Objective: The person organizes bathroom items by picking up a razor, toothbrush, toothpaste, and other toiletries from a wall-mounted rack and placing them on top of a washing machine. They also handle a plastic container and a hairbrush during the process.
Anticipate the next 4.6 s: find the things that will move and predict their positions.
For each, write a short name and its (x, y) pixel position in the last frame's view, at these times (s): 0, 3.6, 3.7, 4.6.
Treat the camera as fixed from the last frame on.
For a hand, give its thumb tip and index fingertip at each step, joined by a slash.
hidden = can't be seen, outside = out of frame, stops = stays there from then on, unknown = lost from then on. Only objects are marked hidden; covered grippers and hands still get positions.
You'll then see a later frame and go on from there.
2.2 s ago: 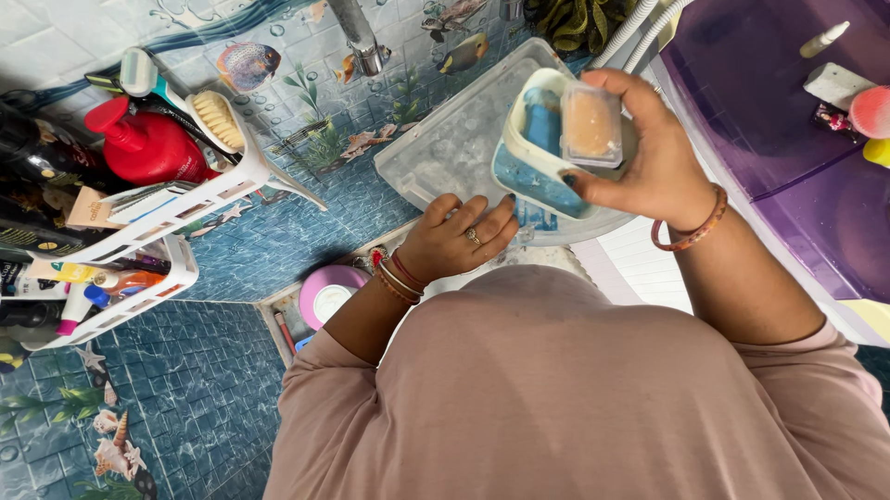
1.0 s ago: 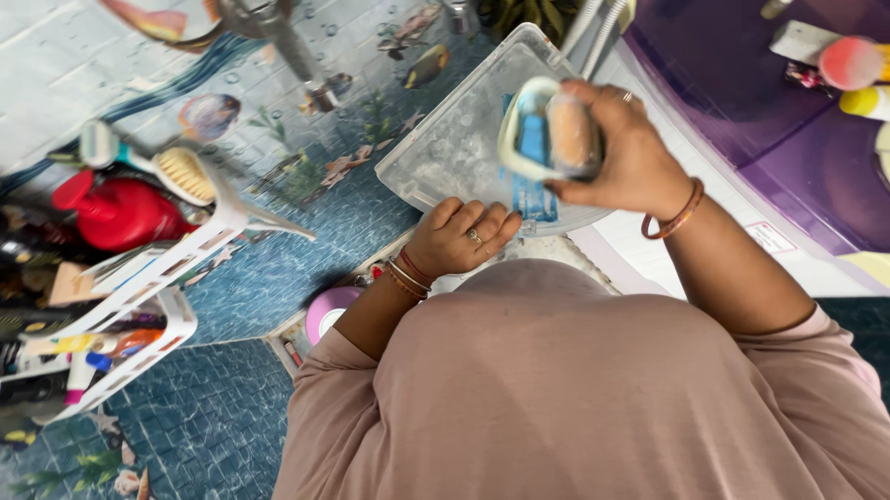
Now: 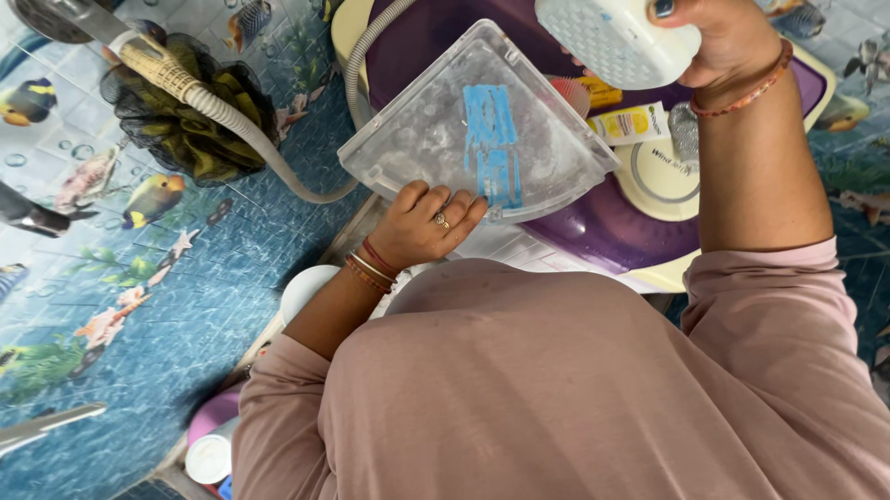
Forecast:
clear plastic corner shelf tray: (480, 132) (324, 200) (322, 197) (406, 166)
left hand: (464, 207)/(481, 197) (294, 244)/(290, 230) (288, 246)/(284, 230) (366, 216)/(358, 186)

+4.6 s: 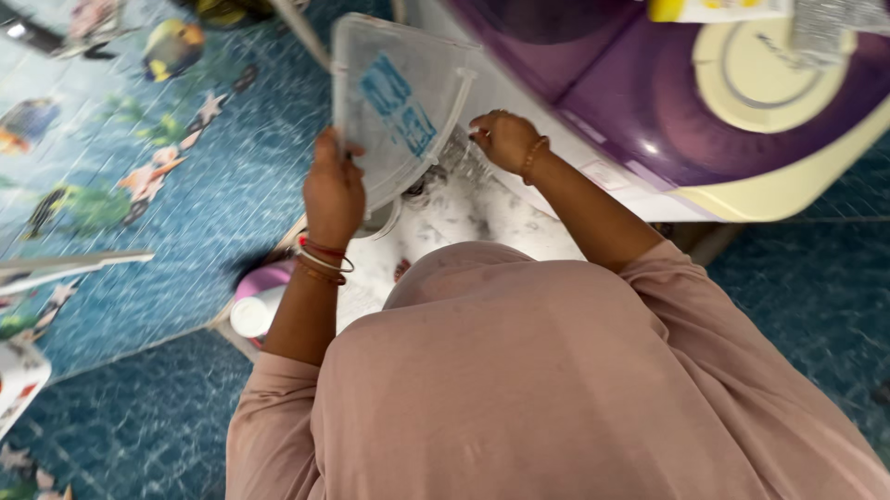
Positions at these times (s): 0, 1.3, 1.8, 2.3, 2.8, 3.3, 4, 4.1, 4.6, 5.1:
clear plastic corner shelf tray: (396, 104) (756, 57) (732, 74) (738, 71) (748, 67) (770, 53) (714, 24) (714, 24) hidden hidden
silver-grey scrubbing cloth: (826, 28) (692, 90) (740, 110) (727, 73) (710, 65) (700, 79) (726, 48) (732, 41) hidden hidden
left hand: (347, 162)/(336, 126) (645, 62)/(673, 29) (638, 72)/(679, 44) (642, 69)/(685, 36) (643, 63)/(685, 32) (670, 42)/(705, 17) (392, 112)/(383, 83) (331, 158)/(317, 136) (142, 426)/(140, 424) outside
right hand: (474, 135)/(473, 128) (696, 133)/(681, 102) (714, 136)/(709, 109) (714, 111)/(707, 85) (700, 88)/(691, 73) (696, 101)/(693, 83) outside outside (235, 249)/(221, 256) (145, 373)/(131, 372)

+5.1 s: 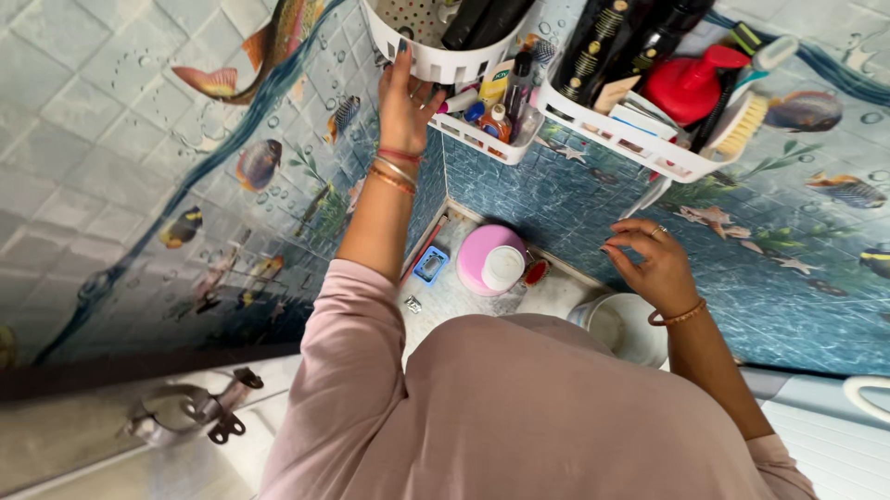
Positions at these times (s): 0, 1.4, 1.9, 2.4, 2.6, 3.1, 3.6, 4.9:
roll of black garbage bags: (483, 21) outside outside (555, 41) (582, 73) (636, 126) (649, 147) (633, 123)
left hand: (404, 55)/(404, 54) (503, 17)/outside (510, 6)/outside unknown
right hand: (605, 250)/(610, 242) (597, 245)/(601, 234) (587, 244)/(589, 231) (573, 233)/(590, 181) (563, 208)/(684, 69) (590, 194)/(739, 54) (614, 214)/(743, 79) (578, 195)/(704, 69)

